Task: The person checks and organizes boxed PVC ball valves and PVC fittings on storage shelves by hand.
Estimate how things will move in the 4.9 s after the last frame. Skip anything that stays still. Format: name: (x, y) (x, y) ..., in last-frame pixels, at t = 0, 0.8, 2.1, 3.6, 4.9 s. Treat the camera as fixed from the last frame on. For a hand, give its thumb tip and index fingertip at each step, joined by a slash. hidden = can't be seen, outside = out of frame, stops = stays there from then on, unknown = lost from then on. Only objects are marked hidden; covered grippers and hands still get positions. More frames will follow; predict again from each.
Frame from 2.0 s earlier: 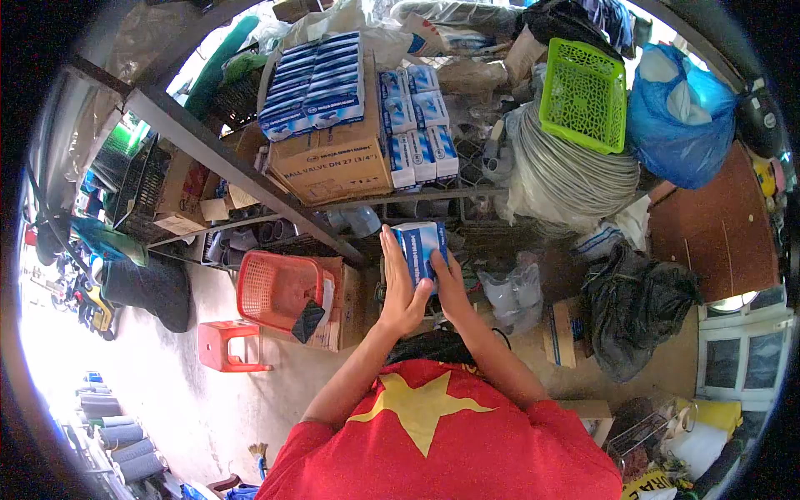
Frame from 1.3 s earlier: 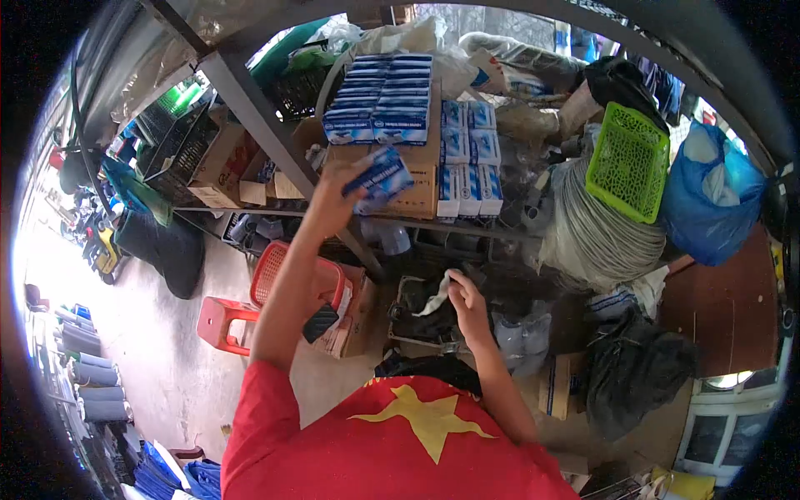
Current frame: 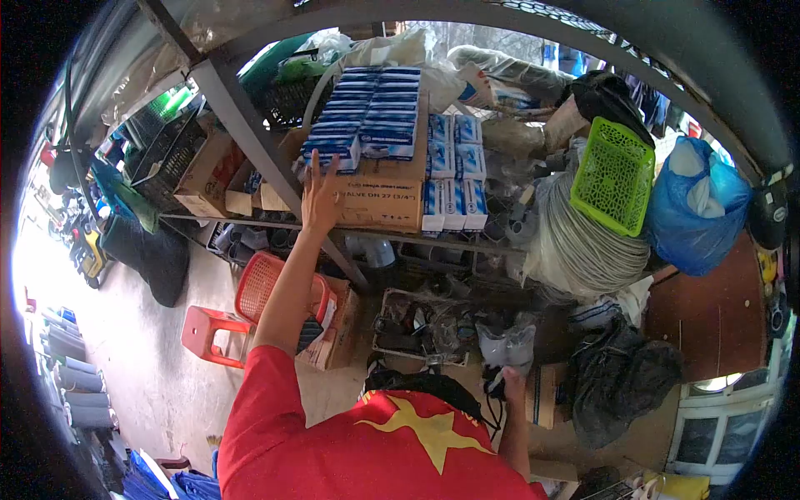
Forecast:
blue and white valve box: hidden hidden (406, 73) (446, 255) (461, 356)
dark wiping cloth: (495, 382) hidden hidden (487, 271) hidden
left hand: (339, 193)/(337, 156) (595, 437)/(645, 443) (326, 432)/(329, 435) (427, 277)/(438, 226) (445, 353)/(463, 325)
right hand: (507, 368)/(507, 371) (490, 398)/(488, 401) (435, 75)/(420, 66) (472, 280)/(466, 250) (466, 359)/(473, 320)

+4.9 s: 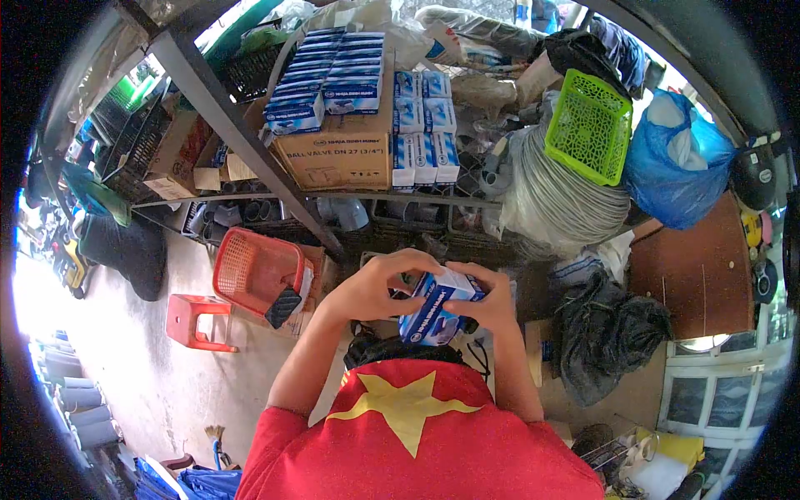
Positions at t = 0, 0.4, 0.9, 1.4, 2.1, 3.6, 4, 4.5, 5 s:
blue and white valve box: (439, 306) (442, 307) (443, 295) (441, 298) (445, 305) (445, 293) (465, 270) (444, 288) (433, 309)
left hand: (421, 304)/(438, 272) (420, 307)/(432, 274) (419, 290)/(431, 257) (415, 288)/(427, 261) (419, 295)/(429, 269) (411, 305)/(420, 278) (420, 342)/(430, 305) (428, 321)/(433, 282) (431, 297)/(433, 256)
right hand: (445, 309)/(449, 268) (441, 309)/(447, 269) (438, 299)/(451, 264) (444, 296)/(450, 263) (450, 296)/(456, 266) (470, 275)/(461, 268) (497, 259)/(480, 250) (465, 273)/(465, 255) (437, 287)/(448, 266)

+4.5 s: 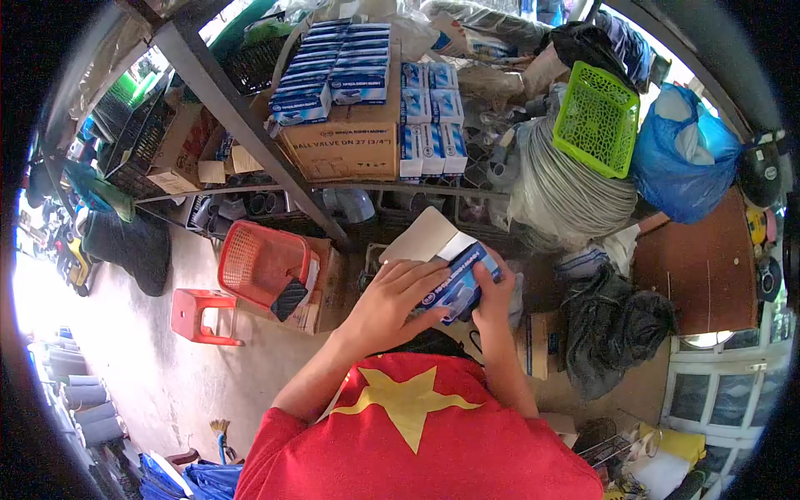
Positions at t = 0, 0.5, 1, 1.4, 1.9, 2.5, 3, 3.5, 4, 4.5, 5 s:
blue and white valve box: (458, 278) (445, 298) (412, 281) (466, 148) (435, 105) stops
gray PVC ball valve with blue handle: hidden hidden hidden (354, 273) (354, 284) (389, 234) (388, 237) (408, 238) (399, 255) (404, 257) (403, 262)
dark wiping cloth: hidden hidden hidden (465, 219) (448, 210) (426, 270) (429, 281) (446, 244) hidden hidden hidden
left hand: (439, 312)/(445, 272) (442, 287)/(444, 246) (384, 260)/(415, 256) (333, 263)/(353, 257) (334, 280)/(350, 276) (360, 228)/(390, 224) (352, 232)/(386, 224) (368, 237)/(375, 218) (384, 276)/(383, 219) (365, 258)/(363, 222) (390, 273)/(375, 221)
right hand: (476, 263)/(475, 245) (449, 277)/(459, 256) (397, 252)/(423, 239) (502, 139)/(501, 150) (444, 194)/(457, 181) (429, 280)/(434, 254) (411, 298)/(430, 239) (423, 259)/(493, 199) (421, 275)/(490, 208) (424, 287)/(490, 226) (440, 303)/(489, 218)

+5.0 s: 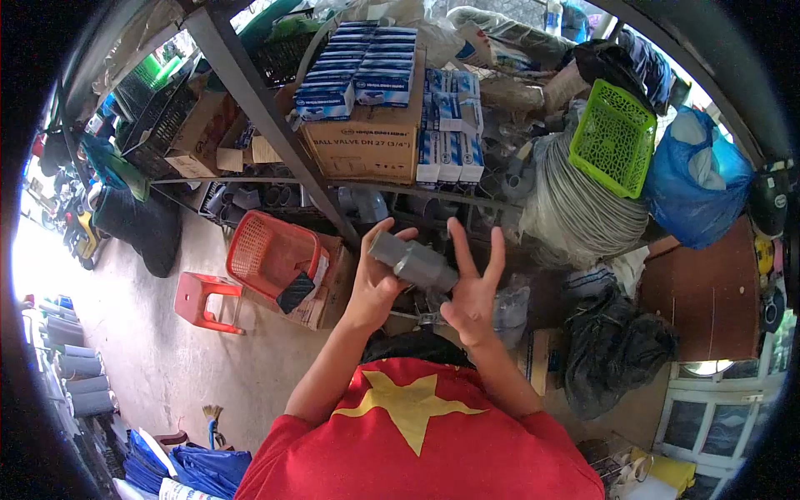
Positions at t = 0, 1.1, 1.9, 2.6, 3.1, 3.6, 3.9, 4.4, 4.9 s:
gray PVC ball valve with blue handle: (414, 262) (399, 285) (408, 276) (412, 278) (413, 265) (422, 270) (418, 273) (385, 259) (400, 270)
dark wiping cloth: hidden (418, 284) hidden hidden hidden hidden hidden (455, 270) (437, 277)
left hand: (401, 272)/(390, 221) (407, 306)/(408, 241) (407, 308)/(426, 259) (390, 286)/(401, 251) (389, 262)/(388, 256) (386, 269)/(394, 255) (394, 276)/(393, 245) (345, 237)/(365, 246) (367, 247)/(390, 264)
right hand: (446, 305)/(501, 226) (409, 318)/(411, 269) (403, 291)/(441, 219) (475, 275)/(484, 218) (456, 324)/(492, 235) (494, 318)/(509, 231) (472, 306)/(499, 228) (500, 283)/(528, 237) (443, 280)/(410, 262)

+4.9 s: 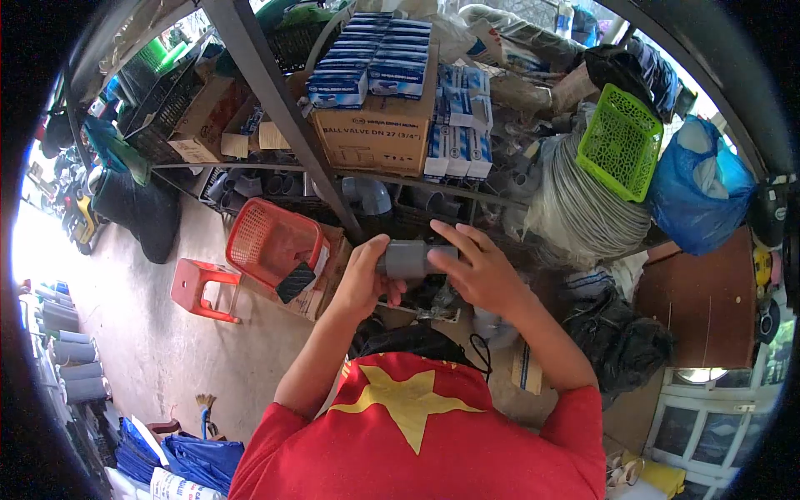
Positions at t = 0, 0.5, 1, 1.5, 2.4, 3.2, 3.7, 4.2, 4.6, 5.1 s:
gray PVC ball valve with blue handle: (412, 259) (408, 257) (405, 263) (379, 258) (414, 288) (422, 278) (410, 267) (402, 271) (426, 284) (418, 284)
dark wiping cloth: (450, 267) (444, 266) (439, 275) (458, 270) (441, 260) (454, 262) (436, 264) (453, 297) (448, 321) (437, 304)
left hand: (380, 235)/(402, 253) (370, 238)/(399, 261) (362, 246)/(391, 261) (336, 241)/(365, 241) (393, 299)/(383, 284) (405, 286)/(393, 266) (392, 264)/(388, 240) (369, 253)/(374, 235) (408, 270)/(411, 248) (378, 261)/(397, 246)
right hand: (454, 271)/(425, 251) (418, 266)/(430, 231) (423, 278)/(424, 237) (484, 259)/(505, 226) (431, 274)/(425, 249) (448, 263)/(441, 245) (438, 264)/(428, 243) (454, 272)/(453, 249) (433, 289)/(426, 264) (432, 285)/(427, 267)

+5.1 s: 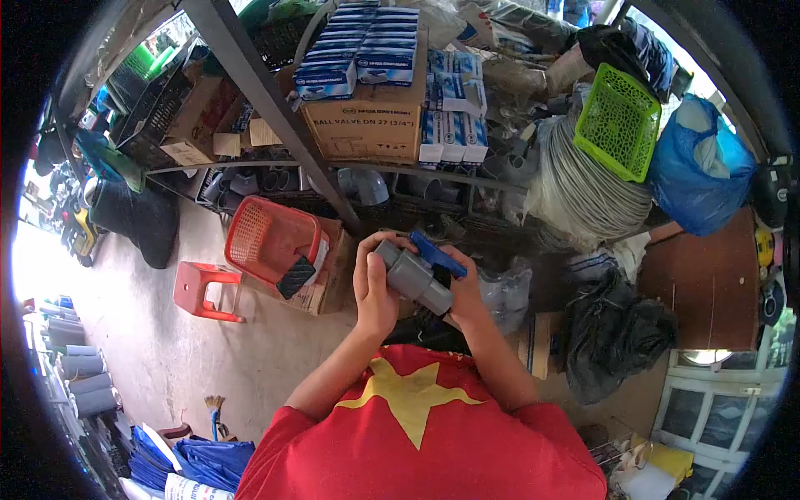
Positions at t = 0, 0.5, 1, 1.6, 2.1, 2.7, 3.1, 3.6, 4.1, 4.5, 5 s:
left hand: (373, 252)/(392, 236) (380, 257)/(379, 239) (400, 273)/(384, 246) (397, 267)/(381, 240) (407, 271)/(388, 239) (414, 273)/(388, 243) (416, 273)/(394, 244) (424, 276)/(399, 247) (421, 277)/(395, 250) (426, 279)/(402, 253) (439, 280)/(407, 257)
right hand: (431, 274)/(425, 256) (440, 274)/(439, 262) (433, 273)/(442, 251) (440, 277)/(446, 253) (442, 263)/(446, 243) (439, 267)/(437, 259) (444, 259)/(448, 259) (440, 262)/(443, 262) (441, 261)/(443, 264) (447, 264)/(453, 265) (454, 258)/(460, 261)

